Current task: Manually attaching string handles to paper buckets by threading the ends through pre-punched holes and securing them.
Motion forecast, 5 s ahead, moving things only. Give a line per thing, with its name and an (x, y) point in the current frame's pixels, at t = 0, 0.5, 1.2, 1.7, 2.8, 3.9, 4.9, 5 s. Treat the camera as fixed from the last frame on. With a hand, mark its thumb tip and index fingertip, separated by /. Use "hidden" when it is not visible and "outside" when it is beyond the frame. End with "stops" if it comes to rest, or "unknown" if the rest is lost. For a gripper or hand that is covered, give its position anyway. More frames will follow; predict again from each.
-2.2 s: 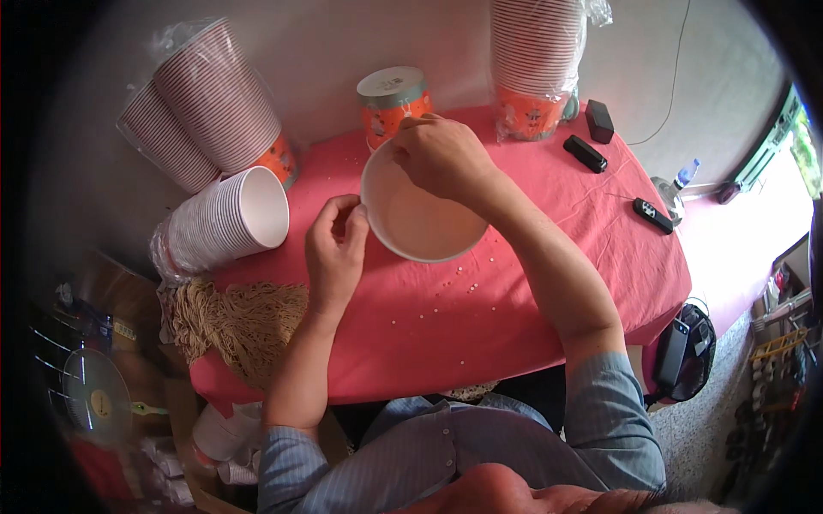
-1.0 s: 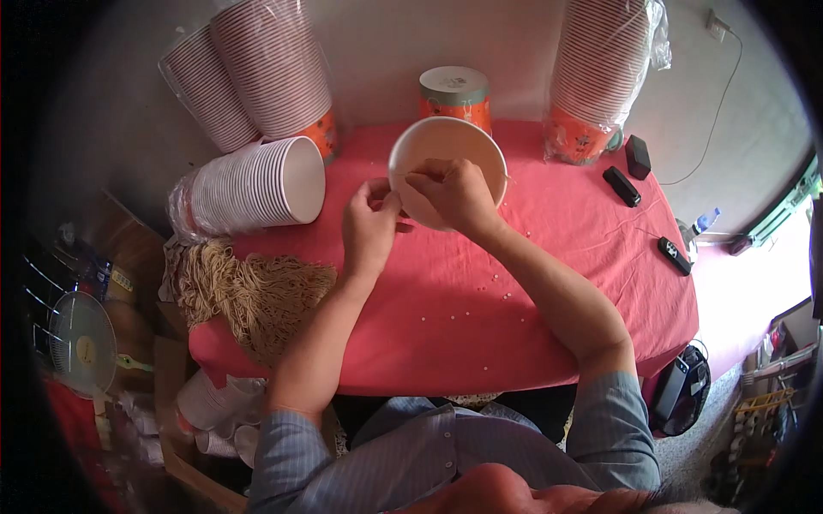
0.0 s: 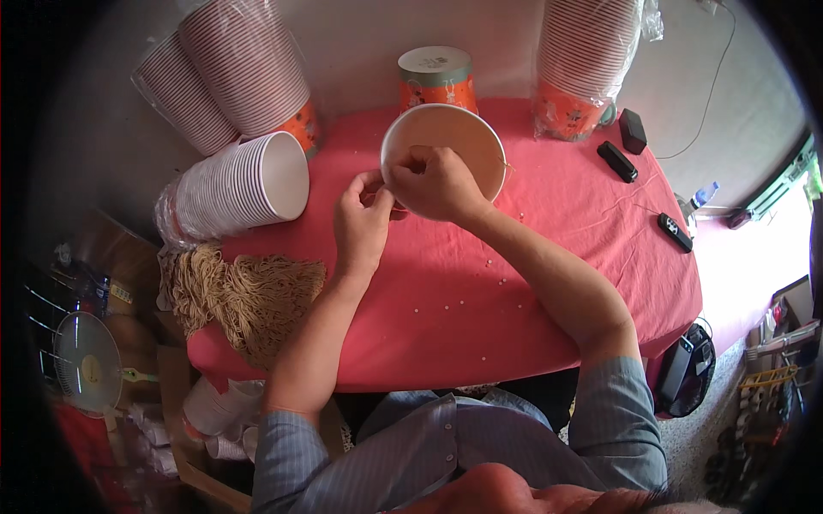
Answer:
orange paper bucket with white interior: (444, 163) (438, 160) (451, 168) (452, 170) (458, 166) (438, 156) (432, 210) (432, 210)
tan string handle: (505, 166) (396, 203) (487, 224) (487, 227) (492, 223) (434, 202) (442, 216) (444, 219)
left hand: (391, 183)/(392, 175) (383, 180)/(384, 167) (396, 185)/(392, 164) (398, 188)/(394, 164) (408, 185)/(404, 167) (398, 183)/(385, 160) (394, 190)/(385, 151) (393, 193)/(390, 159)
right hand: (396, 170)/(402, 177) (413, 205)/(414, 207) (403, 181)/(403, 175) (405, 176)/(403, 172) (415, 176)/(415, 177) (414, 175)/(411, 179) (399, 176)/(400, 183) (397, 180)/(397, 189)

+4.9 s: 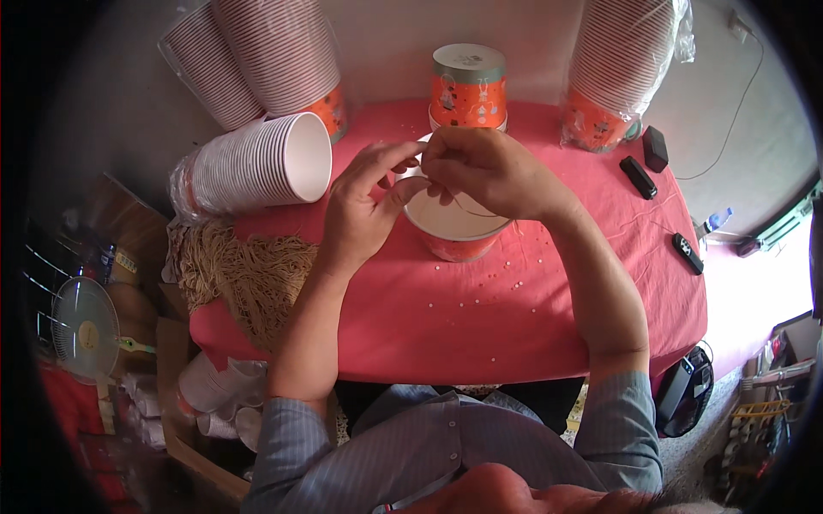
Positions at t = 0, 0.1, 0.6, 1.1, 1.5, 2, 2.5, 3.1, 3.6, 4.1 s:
orange paper bucket with white interior: (459, 206) (459, 206) (459, 206) (459, 206) (459, 206) (459, 206) (459, 206) (459, 163) (465, 164) (467, 164)
tan string handle: (469, 212) (471, 215) (468, 213) (463, 217) (465, 210) (465, 215) (468, 207) (451, 193) (452, 203) (456, 204)
left hand: (424, 181)/(418, 141) (422, 184)/(422, 150) (410, 171)/(406, 179) (397, 164)/(391, 193) (387, 165)/(391, 159) (410, 174)/(399, 176) (373, 148)/(360, 181) (395, 163)/(390, 184) (399, 165)/(391, 185) (404, 167)/(396, 188)
right hand: (431, 167)/(431, 175) (428, 171)/(427, 180) (423, 175)/(422, 185) (425, 184)/(421, 190) (425, 165)/(425, 177) (421, 175)/(420, 184) (433, 165)/(431, 172) (425, 149)/(428, 151) (418, 144)/(414, 154) (419, 143)/(415, 156)

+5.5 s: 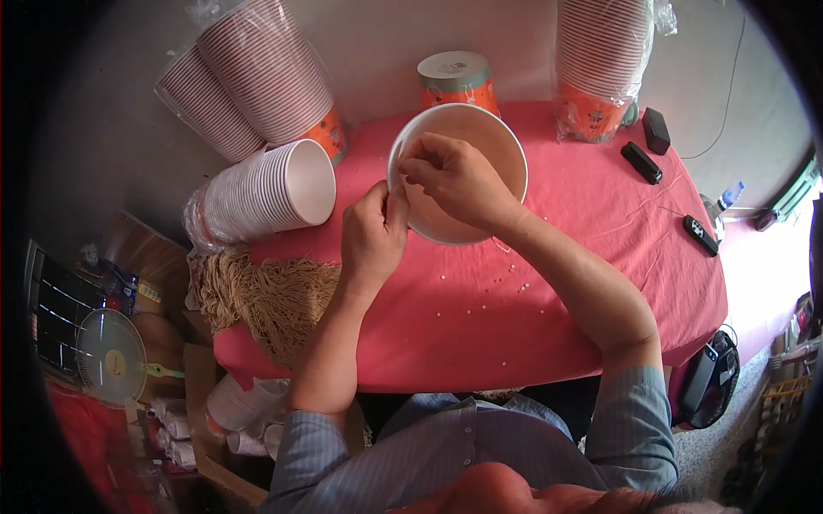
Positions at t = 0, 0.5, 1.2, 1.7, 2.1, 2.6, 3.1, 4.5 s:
orange paper bucket with white interior: (458, 175) (462, 177) (454, 170) (451, 186) (456, 217) (458, 219) (458, 219) (440, 182)
tan string handle: (499, 244) (502, 248) (424, 188) (448, 224) (509, 230) (511, 240) (386, 201) (493, 250)
left hand: (402, 186)/(399, 205) (407, 186)/(404, 208) (420, 197)/(409, 197) (394, 187)/(381, 169) (398, 206)/(392, 177) (405, 197)/(399, 193) (380, 186)/(382, 209) (383, 194)/(372, 209)
right hand: (408, 166)/(411, 169) (412, 164)/(415, 169) (415, 166)/(412, 172) (409, 182)/(409, 185) (419, 184)/(421, 185) (418, 189)/(419, 187) (404, 200)/(405, 197) (415, 181)/(416, 176)

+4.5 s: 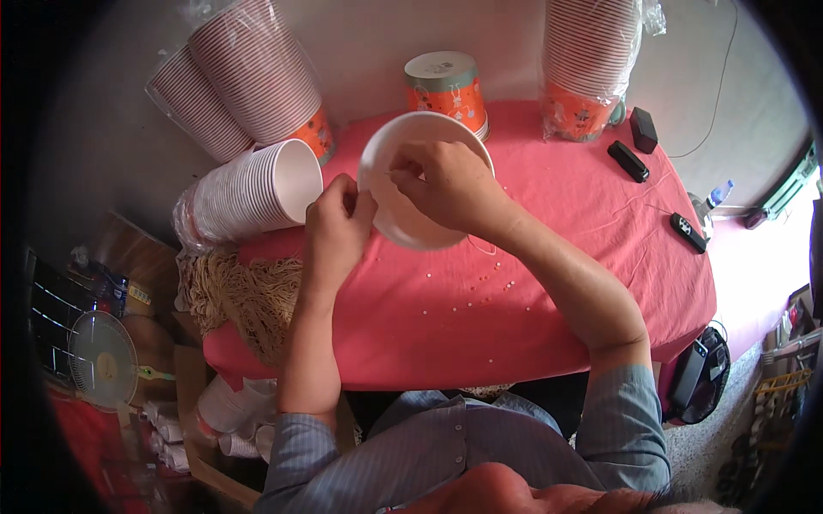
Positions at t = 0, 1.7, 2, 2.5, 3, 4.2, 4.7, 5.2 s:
orange paper bucket with white interior: (426, 180) (435, 176) (440, 180) (444, 188) (448, 191) (448, 250) (451, 226) (445, 226)
tan string handle: (478, 247) (471, 243) (470, 247) (437, 231) (423, 212) (403, 224) (417, 189) (405, 178)
left hand: (370, 193)/(358, 207) (374, 190)/(362, 199) (383, 191)/(370, 197) (371, 179)/(374, 165) (356, 173)/(362, 172) (383, 138)/(387, 131) (396, 167)/(402, 175) (387, 180)/(397, 194)
right hand: (400, 179)/(402, 175) (386, 178)/(386, 180) (388, 180)/(388, 180) (396, 186)/(393, 190) (403, 187)/(401, 193) (388, 168)/(393, 183) (409, 128)/(412, 143) (411, 141)/(399, 137)

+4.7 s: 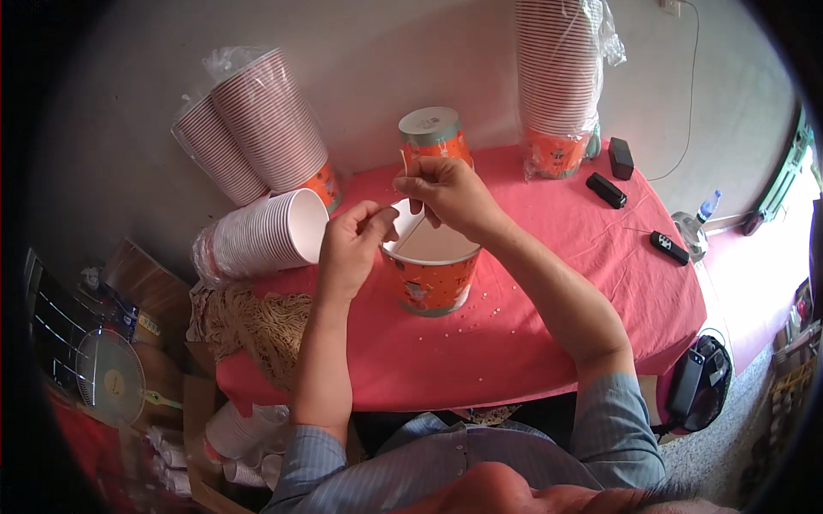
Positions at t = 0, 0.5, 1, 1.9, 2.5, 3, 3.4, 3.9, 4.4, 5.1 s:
orange paper bucket with white interior: (432, 257) (427, 256) (420, 252) (405, 246) stops
tan string handle: (409, 231) (399, 222) (391, 229) (386, 227) (383, 207) (386, 243) (390, 235) (384, 225) (382, 236) (388, 225)
left hand: (391, 213)/(396, 220) (384, 225)/(393, 237) (385, 234)/(390, 248) (382, 234)/(382, 255) (372, 219)/(378, 234) (374, 216)/(379, 224) (380, 221)/(389, 225) (381, 221)/(394, 222) (375, 221)/(387, 225) (373, 225)/(383, 231)
right hand: (400, 181)/(404, 193) (402, 191)/(393, 188) (423, 191)/(410, 188) (409, 230)/(397, 207) (404, 199)/(405, 206) (404, 241)/(401, 238) (389, 217)/(384, 216) (390, 212)/(387, 212) (396, 220)/(392, 220) (397, 210)/(396, 207)

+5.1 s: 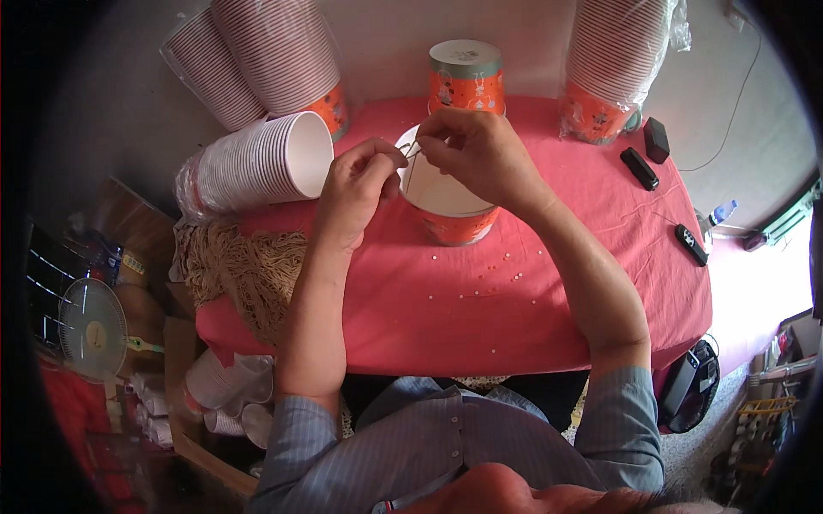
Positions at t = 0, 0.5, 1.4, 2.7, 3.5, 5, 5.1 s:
orange paper bucket with white interior: (454, 190) (454, 190) (454, 190) (454, 190) (454, 190) (471, 183) (472, 180)
tan string handle: (411, 161) (413, 159) (421, 163) (422, 168) (426, 162) (422, 155) (427, 149)
left hand: (393, 158)/(404, 167) (398, 162)/(408, 173) (414, 169)/(415, 173) (420, 175)/(416, 172) (418, 170)/(415, 169) (391, 138)/(396, 137) (393, 139)/(398, 139)
right hand: (426, 143)/(424, 140) (425, 144)/(423, 141) (431, 147)/(422, 153) (431, 154)/(424, 152) (435, 149)/(428, 143) (445, 156)/(435, 148) (452, 150)/(441, 142)

